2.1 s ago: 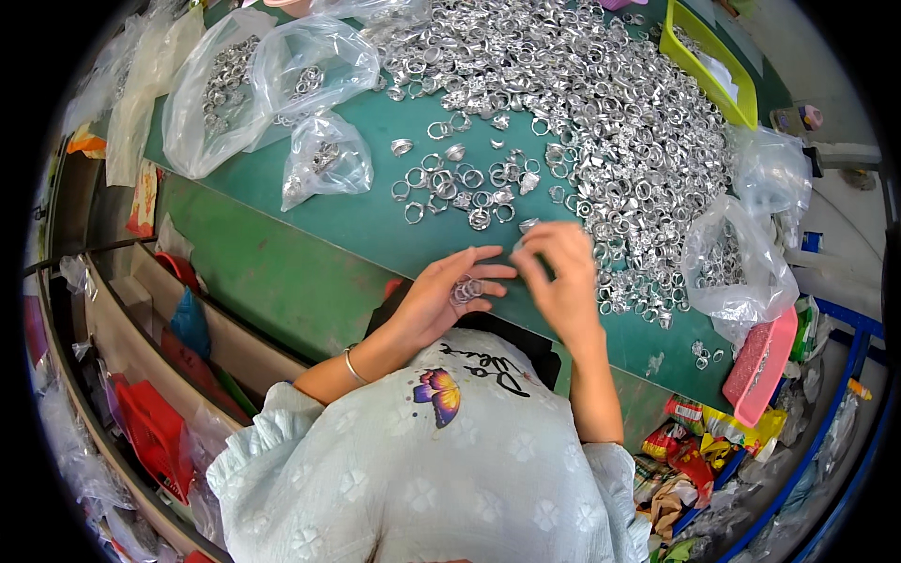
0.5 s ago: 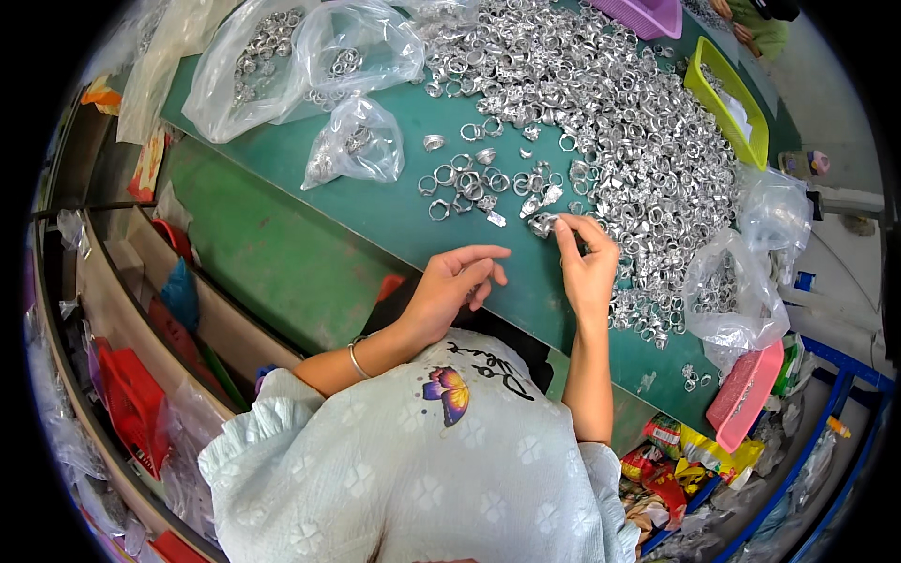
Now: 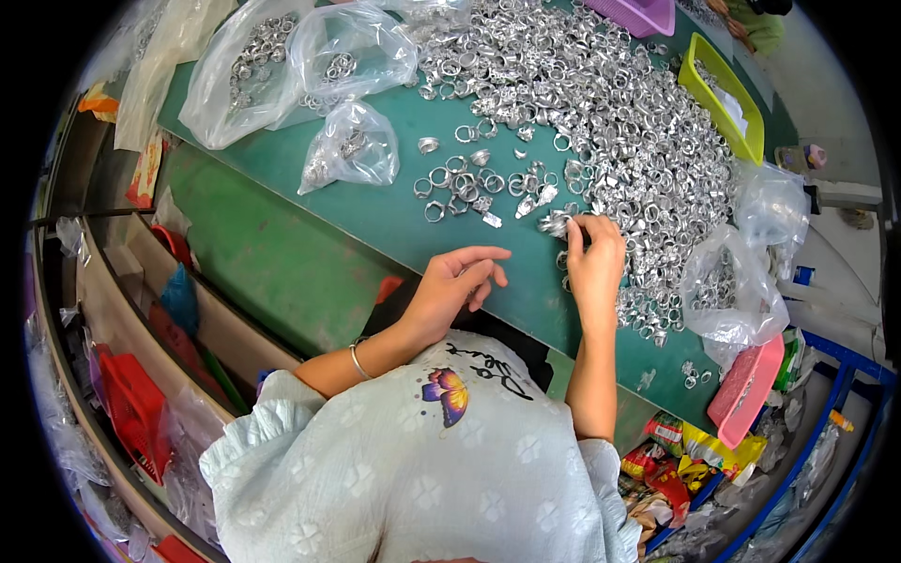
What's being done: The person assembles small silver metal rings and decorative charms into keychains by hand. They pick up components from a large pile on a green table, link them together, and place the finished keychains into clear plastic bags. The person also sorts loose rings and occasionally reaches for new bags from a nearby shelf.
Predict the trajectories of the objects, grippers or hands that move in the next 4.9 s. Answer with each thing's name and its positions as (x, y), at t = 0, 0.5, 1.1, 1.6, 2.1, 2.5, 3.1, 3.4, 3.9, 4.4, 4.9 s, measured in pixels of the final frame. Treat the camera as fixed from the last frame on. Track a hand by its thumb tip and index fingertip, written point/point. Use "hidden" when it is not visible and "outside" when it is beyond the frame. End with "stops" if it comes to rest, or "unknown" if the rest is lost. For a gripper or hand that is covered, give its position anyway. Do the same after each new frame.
stack of silver rings: hidden hidden (483, 293) (478, 301) (468, 308) (461, 297) (456, 299) (456, 300) (428, 265) (418, 229) (420, 223)
small bunch of silver rings: hidden hidden hidden hidden hidden hidden hidden (486, 198) (520, 208) (519, 172) (493, 214)
left hand: (491, 264)/(507, 256) (497, 271)/(515, 263) (501, 271)/(519, 262) (497, 279)/(514, 273) (490, 282)/(505, 283) (480, 273)/(493, 272) (474, 281)/(490, 266) (473, 280)/(489, 267) (458, 253)/(466, 244) (441, 222)/(434, 213) (444, 221)/(440, 217)
right hand: (573, 226)/(576, 225) (563, 177)/(562, 172) (535, 210)/(543, 188) (497, 221)/(501, 185) (483, 221)/(478, 192) (559, 201)/(562, 184) (500, 203)/(502, 189) (489, 210)/(489, 198) (534, 209)/(519, 207) (509, 179)/(510, 177) (512, 213)/(491, 213)

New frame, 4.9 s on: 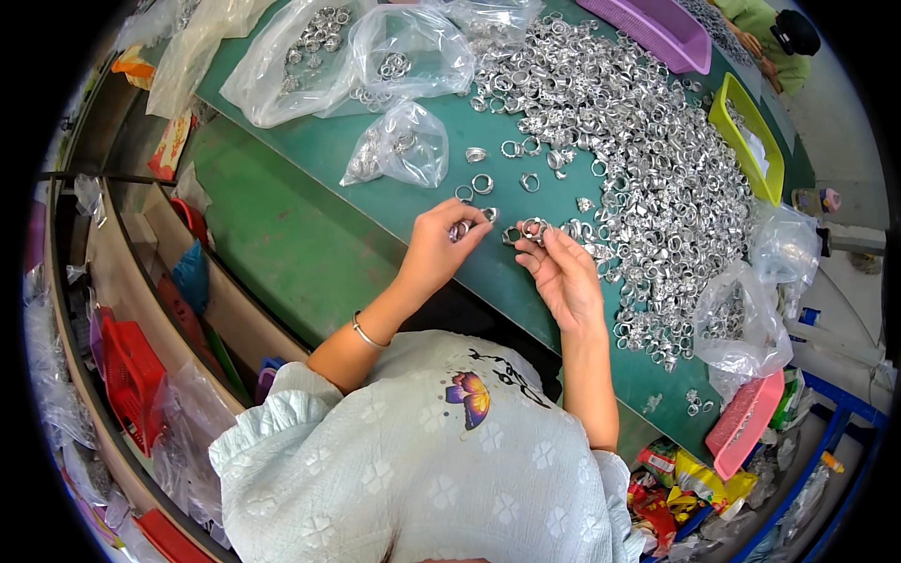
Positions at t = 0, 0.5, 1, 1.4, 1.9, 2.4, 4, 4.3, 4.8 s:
stack of silver rings: (459, 229) (470, 236) (483, 244) (480, 270) (501, 269) (560, 287) (475, 251) (488, 255) (486, 256)
small bunch of silver rings: (532, 229) (531, 251) (535, 261) (533, 264) (531, 263) hidden hidden hidden hidden
left hand: (483, 230)/(479, 225) (510, 261)/(514, 254) (502, 261)/(512, 254) (504, 265)/(514, 258) (518, 278)/(528, 255) (550, 295)/(576, 275) (461, 217)/(498, 212) (470, 250)/(502, 210) (481, 247)/(493, 223)
right hand: (550, 231)/(530, 228) (538, 254)/(521, 244) (524, 275)/(524, 249) (521, 277)/(521, 255) (515, 281)/(528, 259) (579, 264)/(567, 261) (538, 269)/(548, 253) (550, 272)/(563, 253) (566, 280)/(578, 265)

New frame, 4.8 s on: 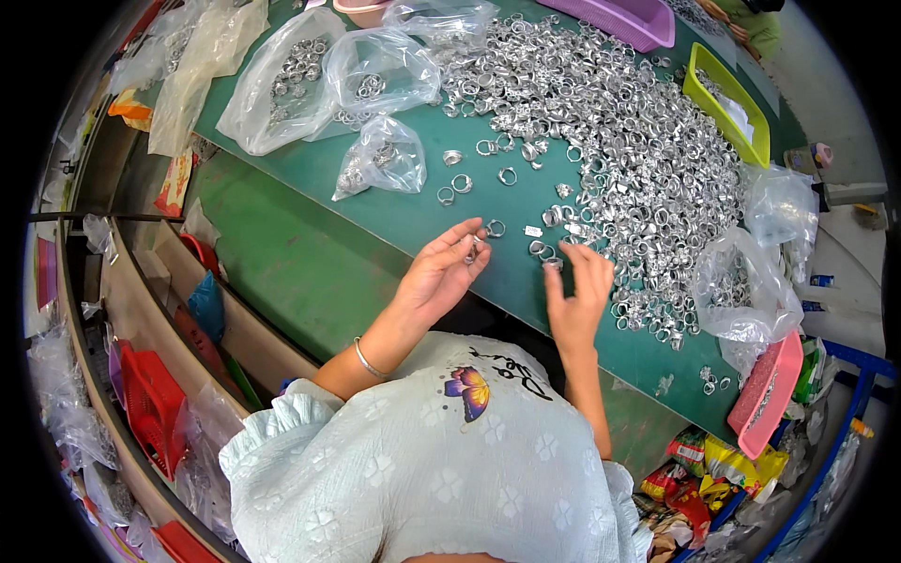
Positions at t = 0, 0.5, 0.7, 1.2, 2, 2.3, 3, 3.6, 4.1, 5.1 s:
stack of silver rings: (473, 251) (481, 264) (493, 275) (490, 280) (494, 262) (496, 256) (470, 258) hidden hidden hidden
left hand: (466, 242)/(476, 219) (504, 270)/(512, 250) (527, 286)/(532, 256) (524, 289)/(531, 262) (529, 270)/(537, 251) (488, 225)/(523, 233) (474, 212)/(466, 245) (367, 57)/(383, 51) (440, 167)/(467, 148) (526, 281)/(541, 253)
right hand: (555, 266)/(564, 250) (548, 260)/(535, 258) (548, 266)/(529, 266) (543, 270)/(521, 266) (559, 280)/(565, 262) (562, 277)/(561, 263) (571, 277)/(567, 268) (573, 273)/(569, 266) (542, 284)/(564, 259) (648, 327)/(663, 322)

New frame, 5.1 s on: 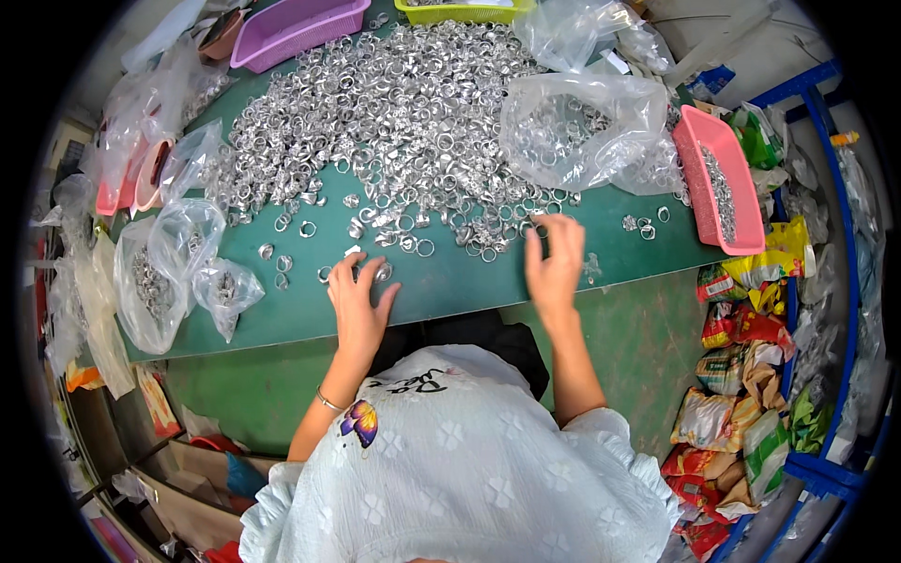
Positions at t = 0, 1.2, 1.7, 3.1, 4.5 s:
handful of silver rings: hidden hidden hidden (426, 283) (287, 316)
left hand: (391, 289)/(380, 260) (428, 256)/(440, 225) (438, 249)/(448, 236) (455, 272)/(459, 258) (301, 289)/(302, 274)
right hand: (522, 237)/(531, 221) (500, 225)/(503, 211) (475, 265)/(477, 257) (483, 248)/(475, 251) (521, 230)/(521, 221)

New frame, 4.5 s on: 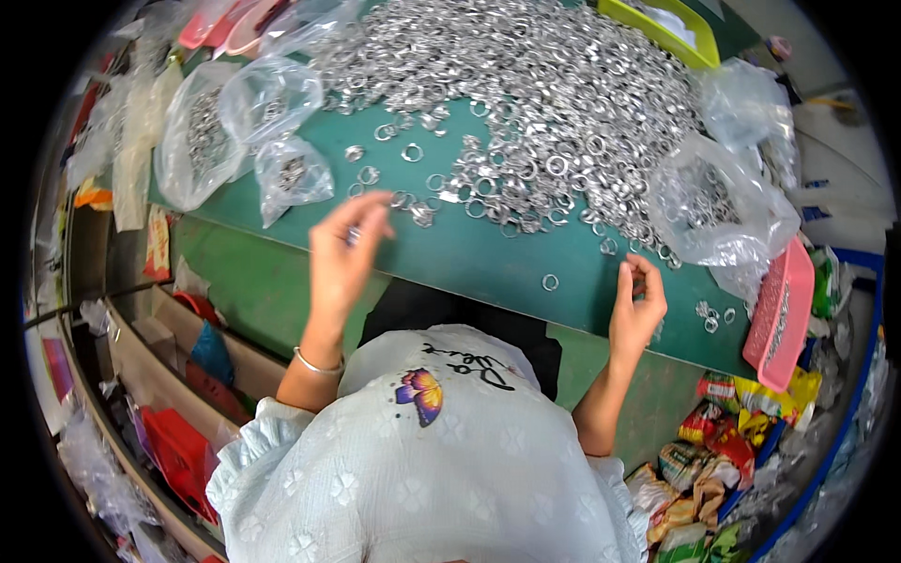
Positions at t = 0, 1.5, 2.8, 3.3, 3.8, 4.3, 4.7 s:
few matching silver rings: hidden (581, 245) (597, 251) (563, 246) (592, 263) (780, 191) hidden
handful of silver rings: (352, 235) hidden hidden hidden hidden hidden (466, 270)
left hand: (381, 214)/(389, 199) (537, 236)/(532, 230) (514, 213)/(510, 205) (546, 266)/(556, 252) (516, 244)/(527, 231) (500, 249)/(509, 238) (484, 254)/(496, 246)
right hand: (618, 267)/(623, 258) (587, 255)/(593, 248) (604, 256)/(594, 251) (556, 260)/(559, 255) (599, 265)/(591, 258) (781, 187)/(776, 182) (719, 109)/(721, 114)

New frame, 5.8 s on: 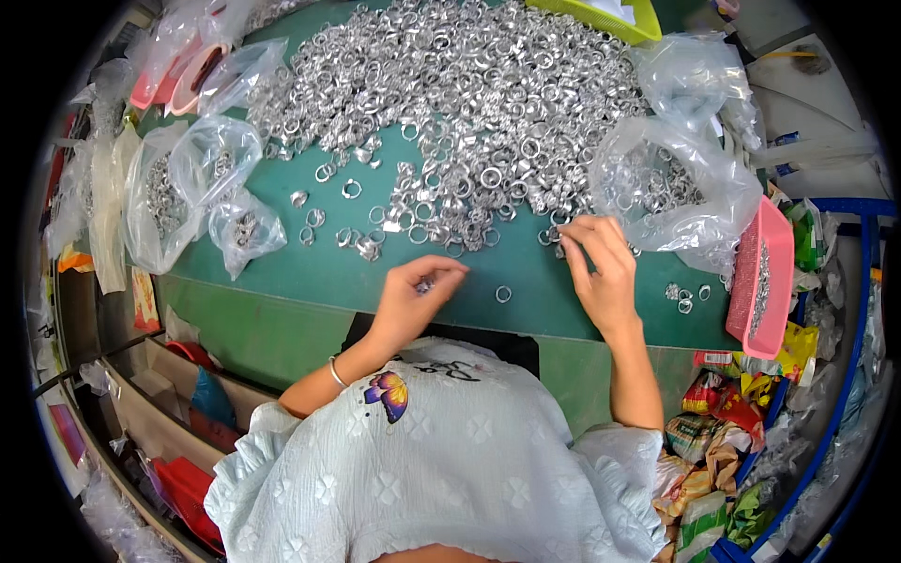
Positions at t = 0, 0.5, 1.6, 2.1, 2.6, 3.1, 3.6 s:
handful of silver rings: (422, 286) hidden hidden (323, 258) (304, 263) hidden hidden
left hand: (457, 280)/(462, 269) (465, 288)/(471, 266) (332, 265)/(335, 242) (326, 265)/(321, 242) (309, 263)/(301, 243) (331, 243)/(316, 225) (323, 276)/(321, 258)
right hand: (578, 236)/(578, 224) (508, 295)/(516, 277) (489, 255)/(494, 227) (353, 264)/(353, 224) (371, 249)/(370, 235) (356, 286)/(349, 260) (371, 243)/(375, 241)

